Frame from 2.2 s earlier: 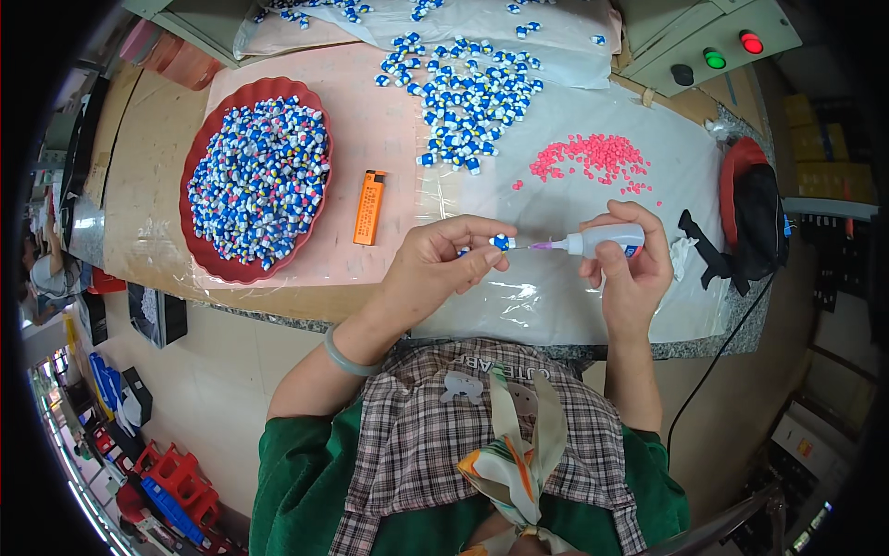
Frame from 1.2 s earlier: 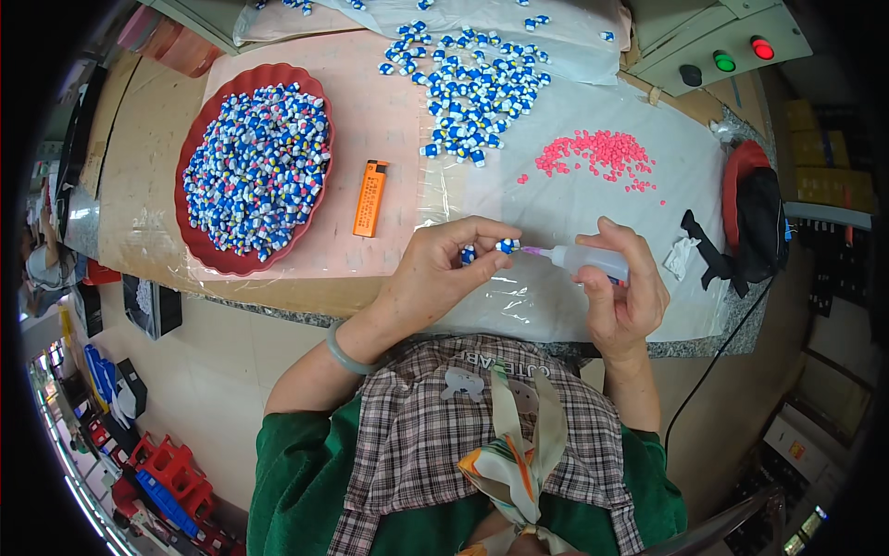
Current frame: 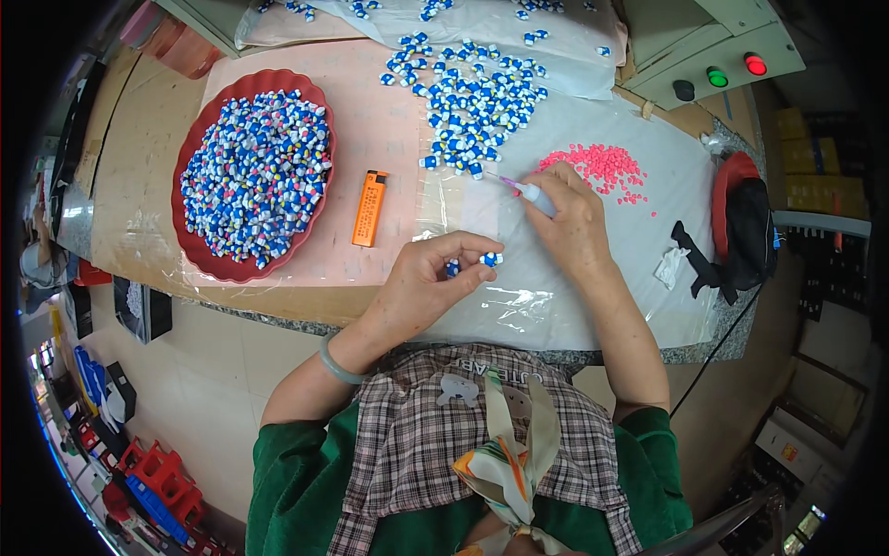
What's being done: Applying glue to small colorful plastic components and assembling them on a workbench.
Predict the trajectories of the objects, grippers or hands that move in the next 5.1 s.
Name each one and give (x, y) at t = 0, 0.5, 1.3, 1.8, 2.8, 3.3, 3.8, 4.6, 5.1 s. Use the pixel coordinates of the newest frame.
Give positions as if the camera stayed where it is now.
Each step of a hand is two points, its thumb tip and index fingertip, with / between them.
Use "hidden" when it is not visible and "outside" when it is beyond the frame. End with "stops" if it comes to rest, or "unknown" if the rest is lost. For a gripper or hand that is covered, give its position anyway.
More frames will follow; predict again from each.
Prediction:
small glue bottle with purple nozzle: (536, 199) (556, 217) (542, 246) (545, 245) (564, 244) (580, 251) (596, 248) (596, 265) (589, 266)
blue and white plastic component: hidden hidden hidden hidden hidden (488, 227) (497, 242) (506, 252) (507, 253)
left hand: (485, 276)/(494, 250) (481, 265)/(492, 242) (489, 262)/(494, 237) (491, 264)/(495, 241) (466, 172)/(479, 159) (476, 233)/(499, 221) (495, 246)/(507, 231) (502, 265)/(507, 242) (501, 266)/(507, 242)
right hand: (531, 199)/(532, 183) (526, 227)/(526, 222) (507, 254)/(508, 247) (503, 253)/(514, 245) (537, 247)/(542, 243) (571, 252)/(573, 233) (579, 250)/(597, 225) (602, 265)/(618, 219) (585, 265)/(605, 222)

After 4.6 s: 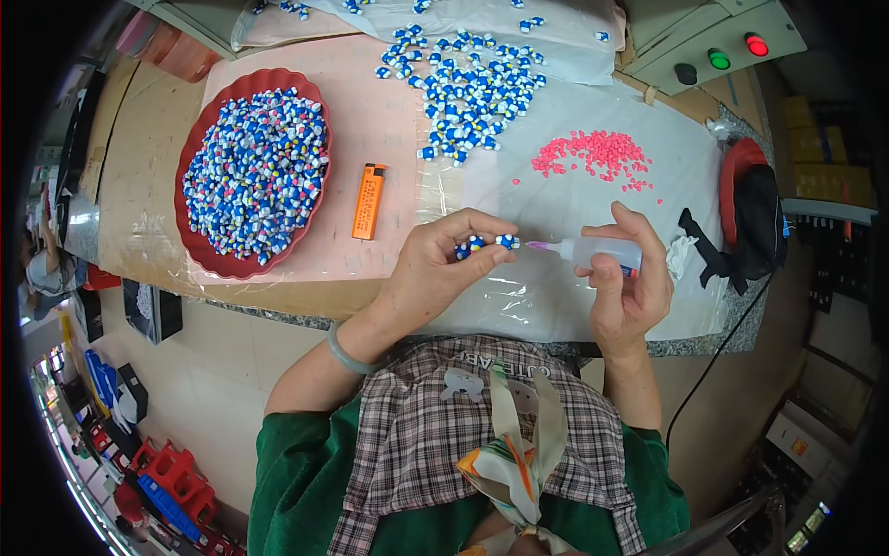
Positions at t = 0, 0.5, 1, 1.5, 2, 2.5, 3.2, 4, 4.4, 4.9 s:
small glue bottle with purple nozzle: (599, 253) (591, 253) (608, 219) (536, 187) (579, 192) (557, 195) (585, 226) (556, 248) (562, 246) (572, 238)
blue and white plastic component: (507, 242) (508, 243) (495, 237) (486, 247) (487, 249) (488, 249) (499, 246) (506, 255) (508, 256) (500, 248)
left hand: (503, 254)/(508, 231) (503, 256)/(508, 231) (491, 248)/(498, 228) (482, 256)/(489, 239) (483, 259)/(490, 242) (482, 260)/(490, 241) (490, 259)/(498, 239) (501, 263)/(511, 241) (504, 267)/(512, 248) (496, 244)/(509, 244)
right hand: (604, 253)/(620, 205) (587, 253)/(607, 208) (600, 223)/(609, 201) (526, 190)/(531, 172) (566, 195)/(565, 176) (551, 198)/(559, 183) (543, 235)/(552, 227) (514, 256)/(531, 245) (516, 257)/(538, 236) (538, 250)/(549, 231)

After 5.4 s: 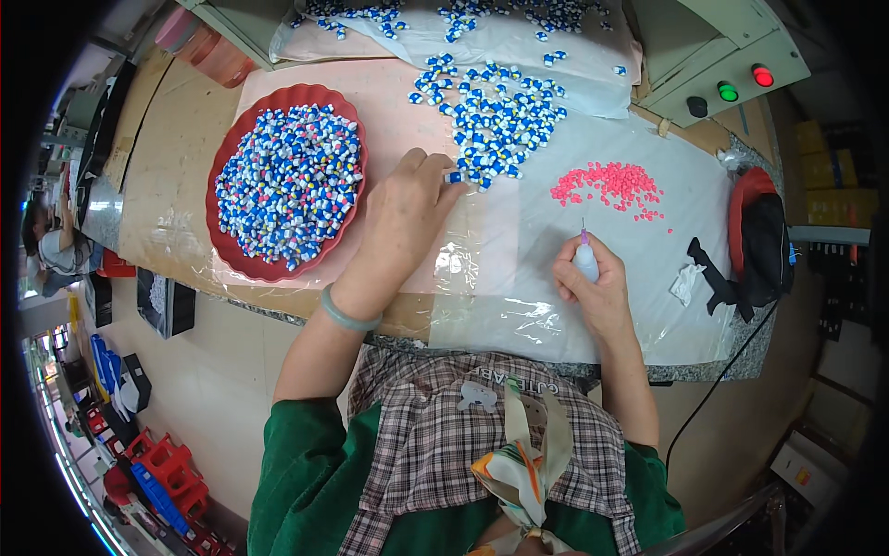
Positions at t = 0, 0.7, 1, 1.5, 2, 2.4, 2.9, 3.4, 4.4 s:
small glue bottle with purple nozzle: (586, 260) (601, 258) (623, 256) (620, 279) (610, 284) (602, 284) (637, 243) (607, 204) (604, 255)
blue and white plastic component: (454, 177) (517, 263) (529, 267) stops
left hand: (456, 184)/(450, 168) (507, 251)/(527, 251) (519, 262)/(535, 258) (526, 277)/(531, 259) stops
right hand: (555, 263)/(563, 261) (597, 258)/(594, 237) (615, 259)/(623, 236) (627, 281)/(645, 231) (606, 288)/(633, 237) (592, 287)/(625, 238) (619, 249)/(635, 227) (602, 202)/(608, 190) (571, 260)/(581, 255)

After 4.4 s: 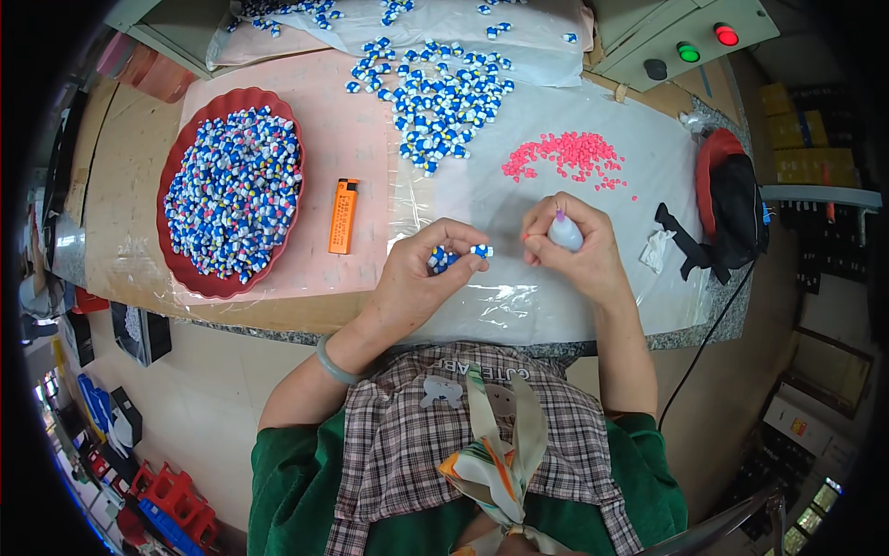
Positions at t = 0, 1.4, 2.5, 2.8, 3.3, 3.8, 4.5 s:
small glue bottle with purple nozzle: (564, 231) (555, 238) (567, 241) (579, 234) (587, 250) (578, 267) (596, 248)
blue and white plastic component: hidden hidden (468, 225) (476, 242) (491, 253) stops
left hand: (477, 262)/(481, 244) (278, 184)/(282, 162) (459, 223)/(473, 216) (467, 234)/(483, 229) (481, 260)/(493, 239) unknown
right hand: (530, 239)/(539, 233) (515, 248)/(527, 228) (563, 242)/(562, 224) (571, 236)/(580, 212) (596, 247)/(602, 201) (581, 270)/(600, 217) (594, 245)/(607, 207)

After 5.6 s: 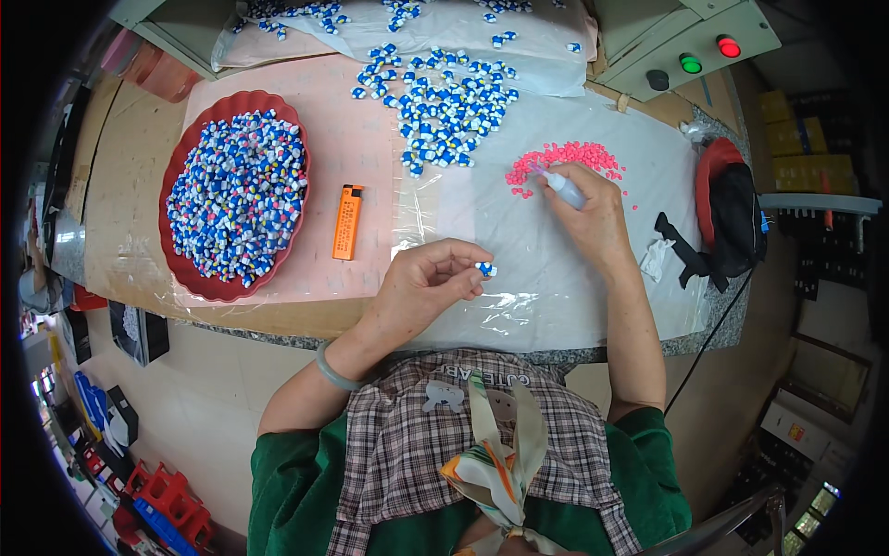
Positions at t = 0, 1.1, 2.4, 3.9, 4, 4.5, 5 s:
small glue bottle with purple nozzle: (564, 189) (544, 247) (538, 241) (580, 265) (577, 268) (569, 273) (592, 235)
blue and white plastic component: hidden hidden (443, 239) (489, 262) (488, 263) (489, 265) (480, 260)
left hand: (480, 277)/(488, 260) (476, 269)/(482, 251) (444, 232)/(453, 217) (486, 275)/(487, 255) (487, 277)/(487, 255) (488, 278)/(487, 256) (477, 272)/(480, 253)
right hand: (547, 193)/(548, 176) (510, 258)/(518, 250) (502, 253)/(513, 235) (584, 261)/(592, 225) (579, 265)/(589, 229) (561, 271)/(578, 232) (581, 243)/(595, 223)

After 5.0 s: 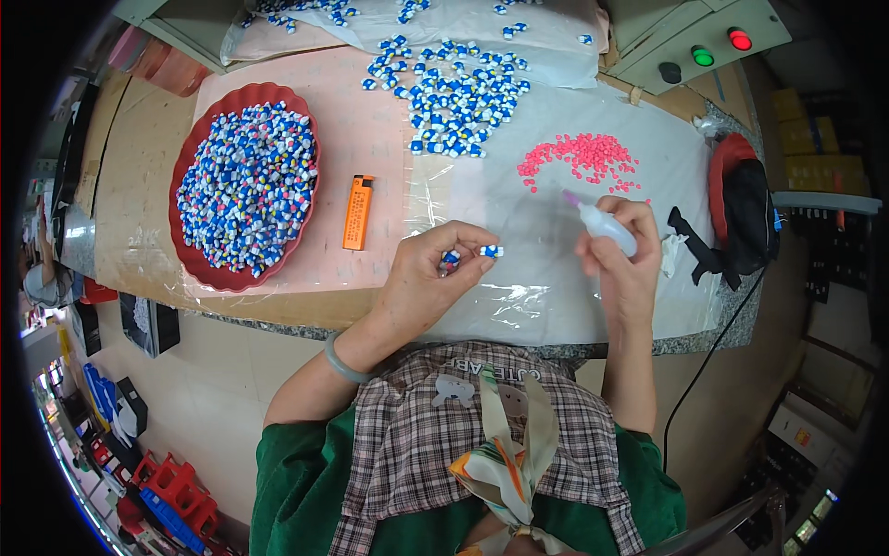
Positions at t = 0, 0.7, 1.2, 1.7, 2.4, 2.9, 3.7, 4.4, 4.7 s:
small glue bottle with purple nozzle: (606, 228) (550, 200) (548, 231) (539, 244) (552, 236) (564, 239) (601, 229) (590, 253) (585, 257)
blue and white plastic component: (492, 252) (489, 252) (487, 244) (492, 250) (483, 229) hidden hidden hidden hidden
left hand: (488, 263)/(492, 245) (483, 265)/(488, 245) (485, 258)/(487, 236) (488, 261)/(490, 239) (478, 237)/(487, 221) (468, 159)/(476, 146) (480, 231)/(496, 222) (494, 257)/(498, 236) (494, 260)/(499, 237)
right hand: (594, 235)/(609, 216) (546, 200)/(546, 180) (518, 239)/(520, 235) (505, 250)/(506, 248) (511, 236)/(518, 234) (531, 237)/(537, 237) (598, 229)/(598, 207) (595, 254)/(611, 206) (584, 259)/(605, 214)

